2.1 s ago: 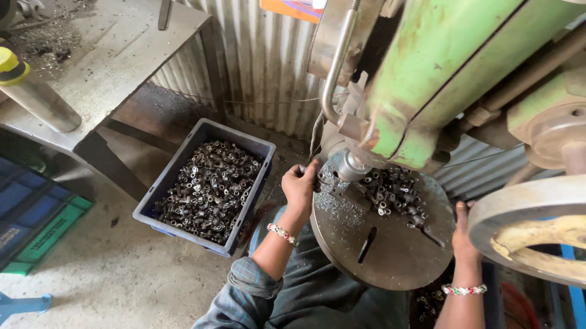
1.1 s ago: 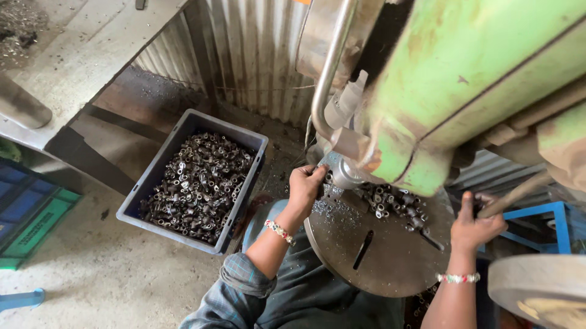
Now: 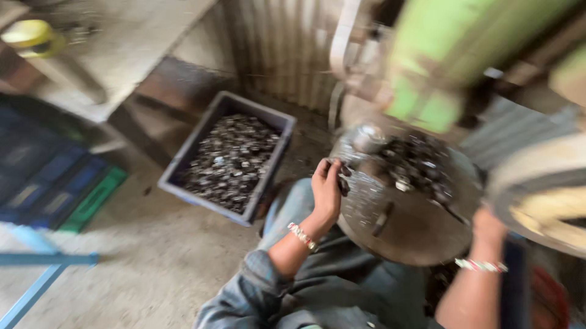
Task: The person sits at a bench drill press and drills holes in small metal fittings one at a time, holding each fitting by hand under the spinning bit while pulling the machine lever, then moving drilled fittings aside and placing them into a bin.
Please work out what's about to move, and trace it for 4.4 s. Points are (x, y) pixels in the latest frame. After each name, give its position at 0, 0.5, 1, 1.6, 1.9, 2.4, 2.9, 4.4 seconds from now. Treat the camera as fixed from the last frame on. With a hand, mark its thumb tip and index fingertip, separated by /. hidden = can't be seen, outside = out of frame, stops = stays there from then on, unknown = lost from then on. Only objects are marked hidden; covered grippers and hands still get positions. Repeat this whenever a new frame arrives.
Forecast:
drill press feed lever: hidden hidden hidden (561, 168) (567, 172) (569, 181) (573, 181) (564, 158)
small metal fitting: hidden hidden (399, 192) (349, 149) (356, 153) (355, 152) (358, 152) (348, 146)
left hand: (333, 158)/(337, 159) (406, 194)/(408, 179) (404, 213)/(416, 202) (341, 149)/(340, 144) (348, 151)/(349, 145) (345, 148)/(348, 142) (353, 149)/(356, 144) (343, 134)/(338, 145)
right hand: (495, 172)/(500, 176) (507, 172)/(518, 162) (492, 177)/(497, 178) (503, 177)/(513, 182) (504, 181)/(513, 187) (506, 184)/(513, 192) (508, 185)/(516, 192) (499, 175)/(506, 178)

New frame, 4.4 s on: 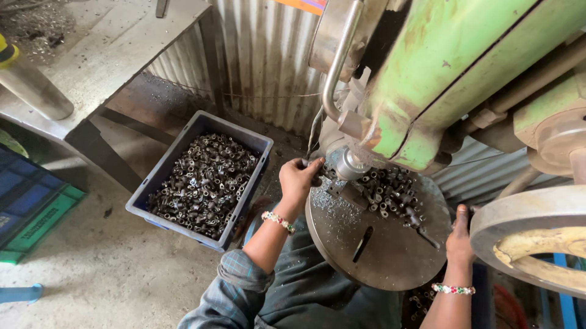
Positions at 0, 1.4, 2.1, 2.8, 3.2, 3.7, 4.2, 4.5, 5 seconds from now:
drill press feed lever: (516, 186) hidden (504, 205) hidden hidden hidden (478, 215) stops
small metal fitting: (327, 171) (327, 167) (295, 176) (376, 241) hidden hidden hidden hidden hidden
left hand: (322, 159)/(317, 169) (330, 151)/(327, 156) (278, 159)/(286, 168) (383, 243)/(383, 235) (416, 193)/(414, 165) (417, 200)/(410, 174) (412, 189)/(411, 180) (412, 187)/(412, 179) (439, 227)/(434, 203)
right hand: (462, 200)/(469, 203) (475, 146)/(473, 156) (461, 222)/(473, 225) (443, 207)/(465, 203) (434, 210)/(471, 199) (440, 205)/(456, 202) (455, 207)/(467, 208) (456, 209)/(469, 215) (456, 210)/(467, 214)

